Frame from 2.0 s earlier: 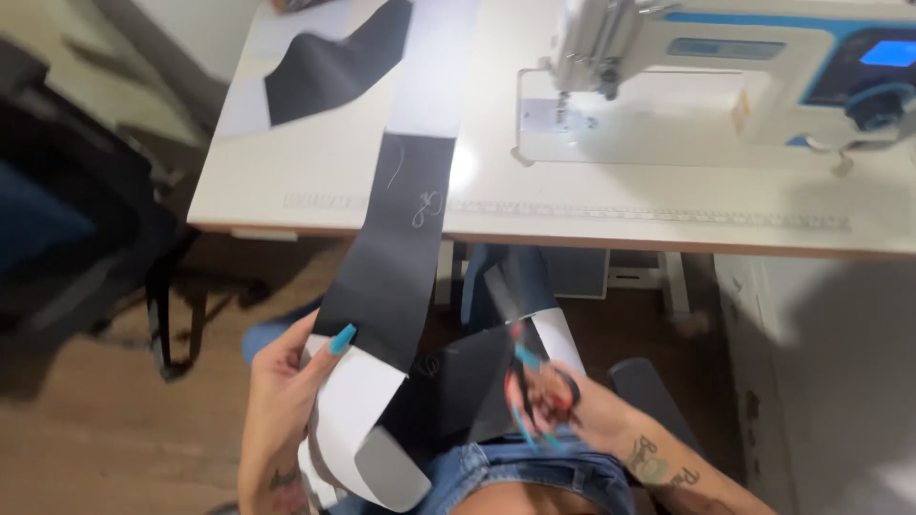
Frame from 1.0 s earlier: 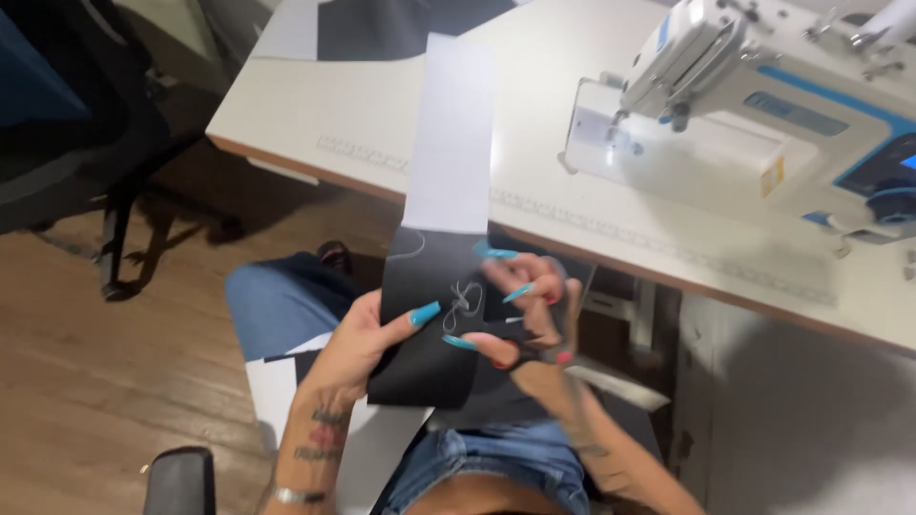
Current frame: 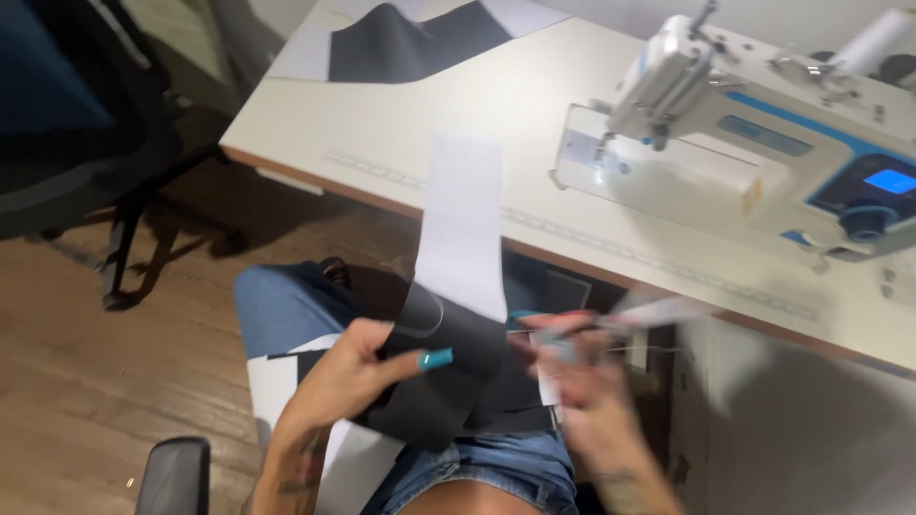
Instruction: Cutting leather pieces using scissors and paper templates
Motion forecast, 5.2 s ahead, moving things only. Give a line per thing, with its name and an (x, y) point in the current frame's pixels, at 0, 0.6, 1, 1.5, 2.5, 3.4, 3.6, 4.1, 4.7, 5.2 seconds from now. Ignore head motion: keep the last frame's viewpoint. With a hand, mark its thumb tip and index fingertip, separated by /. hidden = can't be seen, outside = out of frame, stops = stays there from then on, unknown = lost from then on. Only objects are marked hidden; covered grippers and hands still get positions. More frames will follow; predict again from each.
red and grey scissors: (601, 329) (562, 338) (531, 385) (579, 407) (521, 410) (624, 404) (575, 431) (557, 407) (590, 401) (620, 394)
black strip with white ends: (437, 365) (441, 368) (454, 386) (474, 391) (495, 399) (452, 387) (452, 387) (444, 372) (582, 300) (396, 410)
left hand: (441, 361)/(439, 373) (325, 293)/(353, 315) (432, 337)/(420, 366) (443, 355)/(435, 374) (511, 353)/(490, 366) (411, 356)/(394, 313) (421, 394)/(461, 377) (376, 396)/(373, 357) (416, 346)/(383, 342) (174, 436)/(183, 424)
right hand: (545, 353)/(557, 333) (494, 335)/(531, 311) (479, 367)/(513, 356) (516, 387)/(541, 363) (538, 438)/(528, 491) (547, 437)/(563, 381) (526, 467)/(493, 353) (555, 412)/(545, 376) (821, 164)/(841, 210) (600, 385)/(607, 363)

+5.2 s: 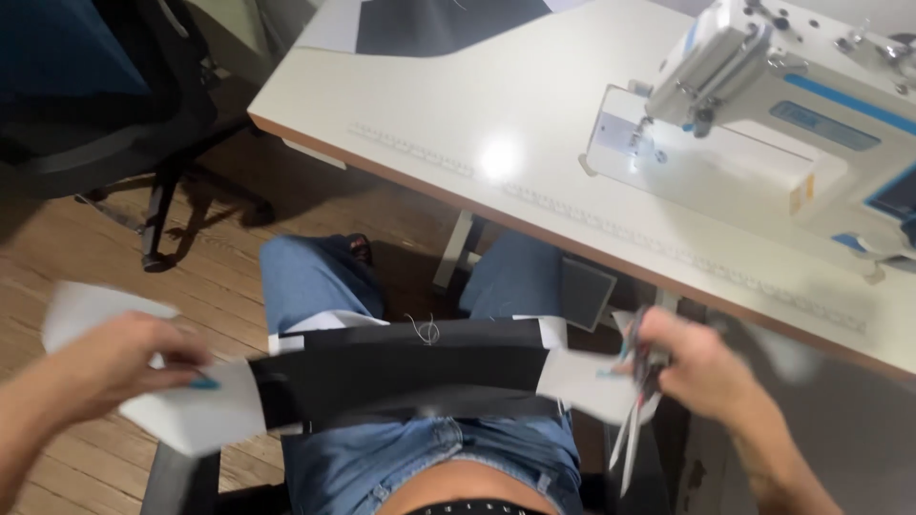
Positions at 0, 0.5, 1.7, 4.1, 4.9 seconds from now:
red and grey scissors: (640, 383) (635, 348) (604, 362) hidden (505, 223)
black strip with white ends: (408, 379) (419, 347) (406, 352) hidden (448, 247)
black strip with white ends: (444, 23) hidden hidden (466, 78) (486, 124)
left hand: (196, 384)/(205, 374) (226, 313)/(235, 310) (230, 324)/(240, 330) (472, 72)/(463, 44) (443, 119)/(428, 111)
right hand: (619, 373)/(628, 350) (623, 322)/(634, 306) (605, 353)/(604, 342) unknown

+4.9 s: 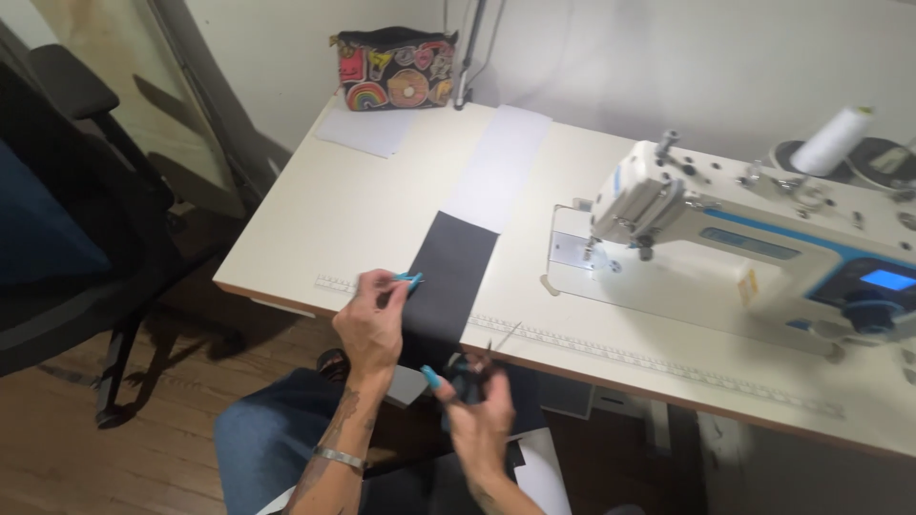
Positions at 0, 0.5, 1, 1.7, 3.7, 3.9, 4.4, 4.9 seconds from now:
red and grey scissors: (479, 369) (492, 374) (489, 358) (706, 344) (617, 438) (534, 333) (484, 280) (471, 281)
black strip with white ends: (447, 283) (438, 312) (404, 376) (392, 369) (458, 500) (458, 500) (458, 500) outside
stack of black and white strips: (393, 476) (393, 476) (393, 476) (393, 476) (393, 476) (393, 476) (393, 476) outside
left hand: (405, 281)/(390, 277) (132, 269)/(64, 255) (325, 430)/(315, 451) (126, 509)/(144, 501) (405, 261)/(398, 225) (425, 432)/(428, 409) outside/(358, 493) outside
right hand: (434, 375)/(466, 368) (430, 381)/(463, 385) (489, 361)/(456, 375) (621, 318)/(637, 300) (643, 443)/(629, 416) (565, 348)/(562, 322) (510, 298)/(507, 274) outside/(400, 504)

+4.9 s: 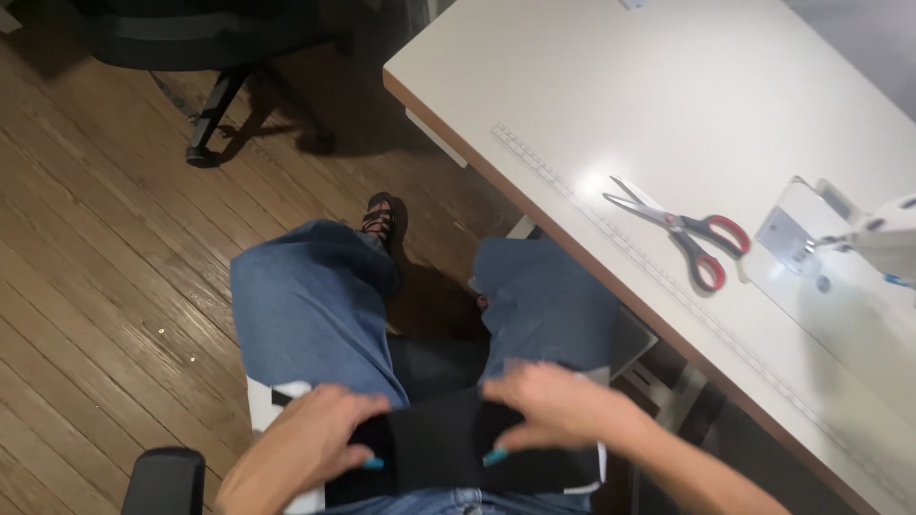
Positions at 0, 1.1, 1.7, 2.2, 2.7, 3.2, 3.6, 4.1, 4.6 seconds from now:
black strip with white ends: (437, 441) (436, 489) (493, 449) (473, 391) (402, 320) (381, 164) (412, 128) outside outside
stack of black and white strips: (437, 465) (488, 457) outside outside outside (208, 255) (259, 124) hidden outside
left hand: (363, 463)/(382, 426) (480, 436)/(460, 428) outside outside unknown
right hand: (502, 451)/(495, 404) outside/(532, 513) outside outside outside/(456, 406) (298, 235)/(263, 149) (472, 165)/(387, 90) unknown

